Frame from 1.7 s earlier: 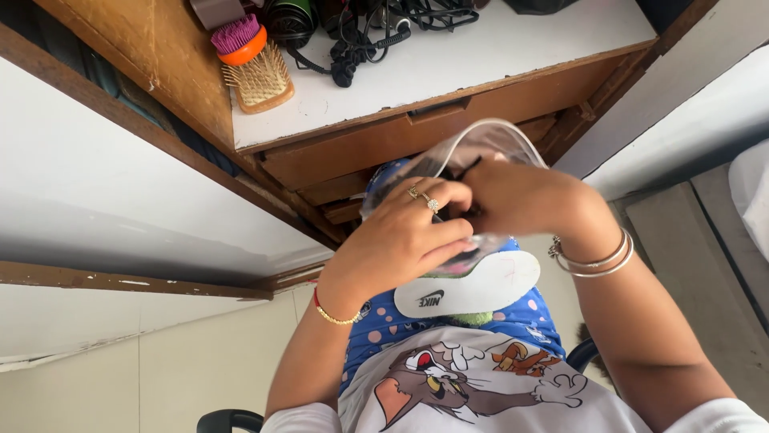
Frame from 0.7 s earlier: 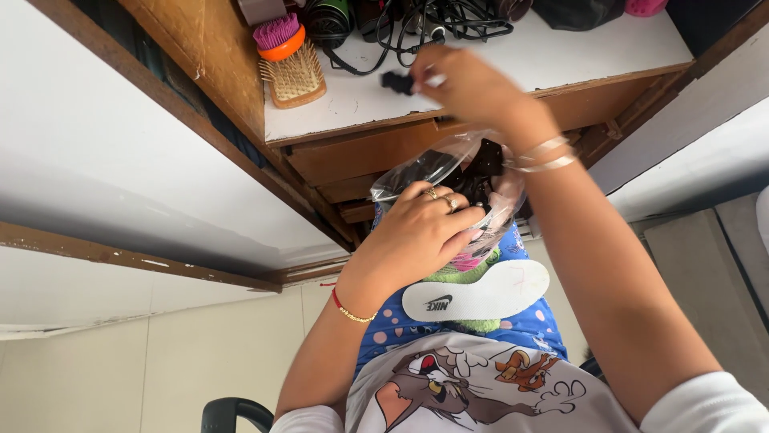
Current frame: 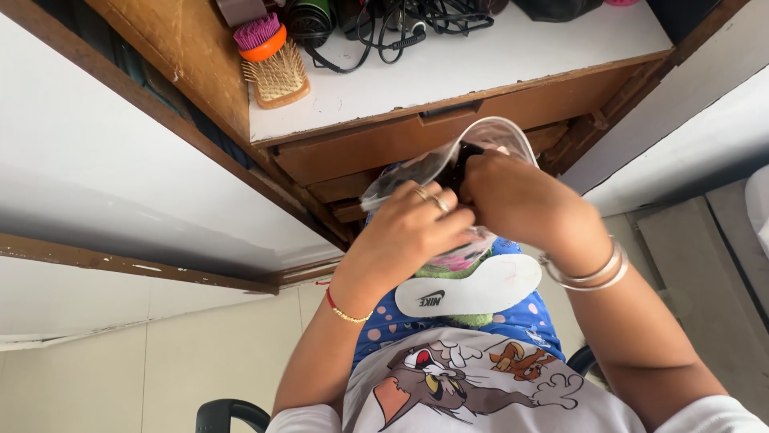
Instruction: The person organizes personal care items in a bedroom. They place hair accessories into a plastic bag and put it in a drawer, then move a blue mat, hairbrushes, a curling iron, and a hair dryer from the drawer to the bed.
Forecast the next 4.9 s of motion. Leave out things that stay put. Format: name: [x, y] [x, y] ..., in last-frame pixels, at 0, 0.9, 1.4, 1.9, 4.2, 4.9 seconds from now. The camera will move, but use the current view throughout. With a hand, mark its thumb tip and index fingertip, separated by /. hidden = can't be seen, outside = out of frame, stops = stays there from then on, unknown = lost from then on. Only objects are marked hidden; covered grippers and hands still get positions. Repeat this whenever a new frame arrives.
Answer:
clear zip bag of hair accessories: [454, 183] [441, 219] [431, 210] [416, 207] hidden hidden
left hand: [474, 232]/[465, 224] [413, 196]/[420, 184] [378, 179]/[392, 174] [370, 178]/[385, 182] outside outside
right hand: [460, 208]/[471, 202] [417, 191]/[412, 178] [447, 174]/[444, 168] [437, 194]/[434, 170] unknown

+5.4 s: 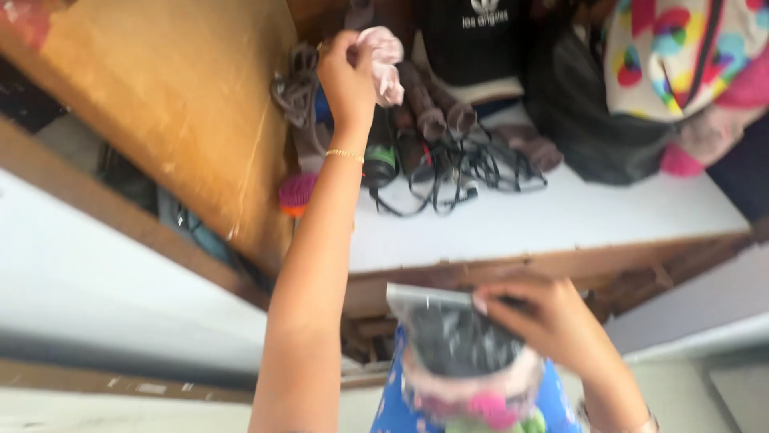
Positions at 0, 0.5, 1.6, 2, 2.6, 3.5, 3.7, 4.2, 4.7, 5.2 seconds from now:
clear zip bag of hair accessories: [466, 355] [472, 409] outside outside outside [491, 406] [480, 385] [482, 382] [480, 376] [478, 375]
pale pink scrunchie: [382, 63] [537, 318] [552, 394] [546, 404] hidden hidden hidden hidden hidden hidden
left hand: [366, 49]/[366, 44] [529, 304]/[542, 295] [529, 397]/[516, 397] [505, 431]/[494, 407] [489, 418]/[492, 415] [440, 373]/[431, 332] [433, 419]/[411, 295] [460, 343]/[459, 342] [484, 383]/[437, 298] [480, 341]/[463, 319]
right hand: [483, 310]/[476, 302] [517, 320]/[518, 294] [570, 402]/[583, 417] [575, 431]/[563, 405] outside/[511, 414] [582, 416]/[554, 308] [537, 403]/[535, 299] [504, 337]/[511, 318] [503, 353]/[514, 297] [494, 329]/[509, 315]

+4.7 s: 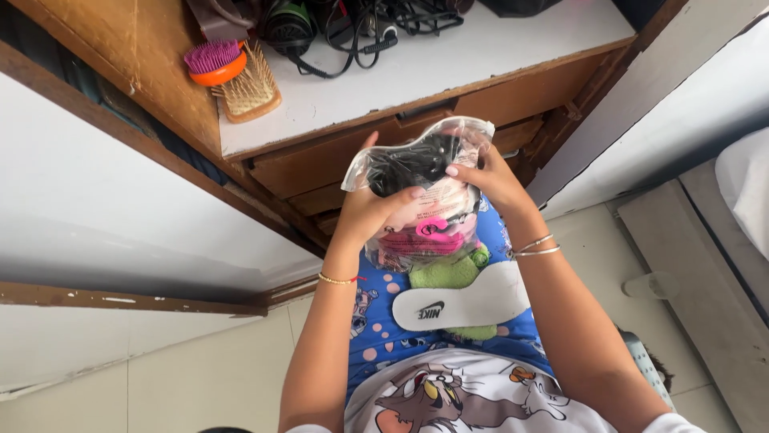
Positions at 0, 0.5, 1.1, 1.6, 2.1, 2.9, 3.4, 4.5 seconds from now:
clear zip bag of hair accessories: [421, 198] [422, 204] [437, 124] outside outside outside outside outside
left hand: [420, 192]/[374, 137] [417, 170]/[401, 157] [426, 174]/[356, 102] outside outside outside outside outside
right hand: [435, 168]/[443, 124] [429, 159]/[441, 144] [507, 118]/[527, 38] [442, 38]/outside outside outside outside outside

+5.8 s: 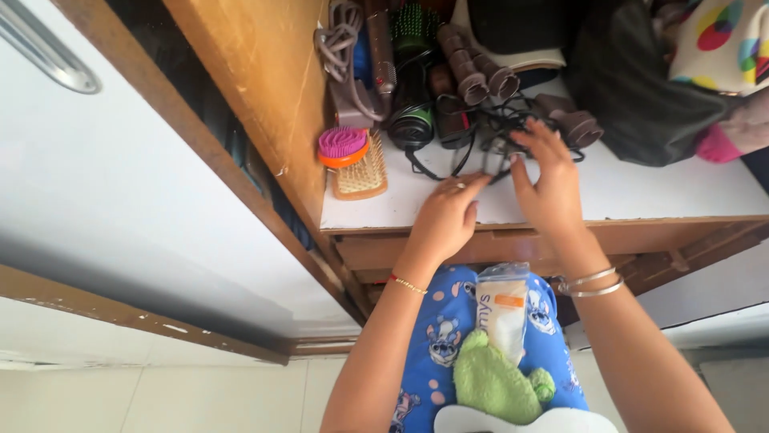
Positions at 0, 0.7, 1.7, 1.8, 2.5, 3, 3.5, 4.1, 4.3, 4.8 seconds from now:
pair of mauve curling barrels: [477, 66] [478, 53] [570, 77] [584, 94] stops
mauve hair styler with cord and adapter: [358, 63] [358, 63] [353, 43] [355, 43] [359, 34] [427, 34] [431, 36] [415, 47] stops
rolled blue mat: [362, 54] [362, 54] [362, 54] [362, 54] [360, 44] [358, 38] [354, 22] [447, 44] [514, 83] [477, 117]
left hand: [473, 203]/[493, 179] [465, 219]/[503, 193] [366, 91]/[328, 69] [350, 89]/[319, 50] [344, 51]/[339, 18] [361, 74]/[331, 49] [361, 40]/[333, 20] [409, 96]/[396, 101] [430, 138]/[430, 141] [396, 108]/[399, 110]
right hand: [514, 157]/[512, 135] [481, 86]/[497, 49] [539, 120]/[583, 84] [525, 111]/[560, 70] [365, 104]/[364, 32] [415, 46]/[442, 30] [421, 44]/[451, 36] [459, 55]/[470, 62] [506, 97]/[507, 100] [489, 130]/[478, 133]

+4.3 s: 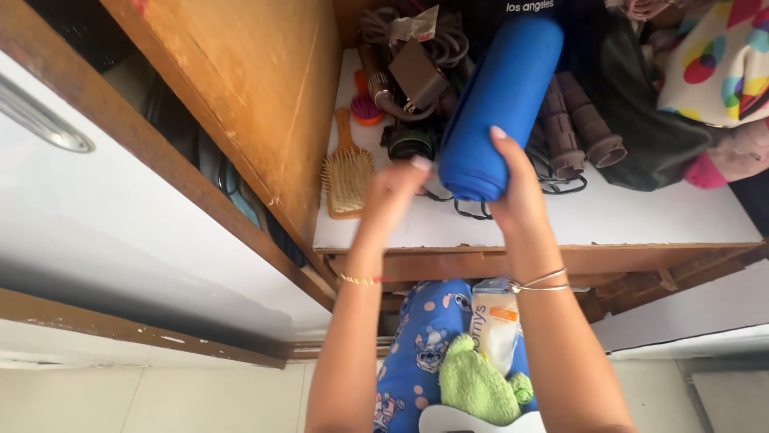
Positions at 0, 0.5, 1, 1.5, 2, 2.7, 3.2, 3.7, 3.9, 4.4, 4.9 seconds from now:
rolled blue mat: [500, 108] [464, 140] [452, 140] [462, 138] [461, 139] [459, 140] [459, 139] [567, 105] [715, 155] outside outside
flat orange and white packet: hidden hidden hidden hidden hidden hidden [364, 22] [674, 270] outside outside outside
orange brush with purple bristles: [365, 108] [365, 108] [346, 93] [342, 90] [340, 84] [340, 85] [349, 90] [358, 95] stops
left hand: [418, 159]/[419, 160] [389, 121]/[393, 122] [376, 102]/[377, 99] [377, 96]/[381, 96] [362, 82]/[363, 79] [373, 99]/[370, 90] [371, 55]/[380, 32] [552, 232]/[532, 173] [714, 311]/[693, 231] outside outside
right hand: [490, 125]/[495, 122] [473, 157]/[466, 153] [449, 159]/[464, 153] [456, 150]/[472, 151] [461, 165]/[462, 155] [454, 157]/[468, 153] [458, 157]/[467, 152] [599, 232]/[570, 197] [689, 316]/[710, 255] outside outside

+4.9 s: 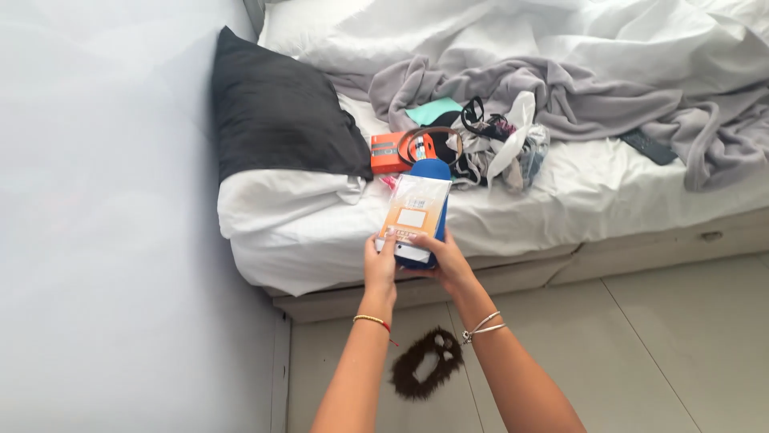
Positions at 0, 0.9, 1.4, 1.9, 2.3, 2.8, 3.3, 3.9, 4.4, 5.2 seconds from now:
rolled blue mat: [433, 176] [442, 146] [442, 146] hidden hidden hidden hidden hidden hidden hidden
flat orange and white packet: [413, 216] [397, 155] [368, 187] hidden hidden hidden hidden hidden hidden hidden
left hand: [395, 224]/[381, 225] [362, 204]/[361, 195] [218, 302]/[227, 286] outside outside unknown
right hand: [406, 232]/[428, 218] [402, 179]/[408, 165] [262, 283]/[253, 271] outside outside unknown

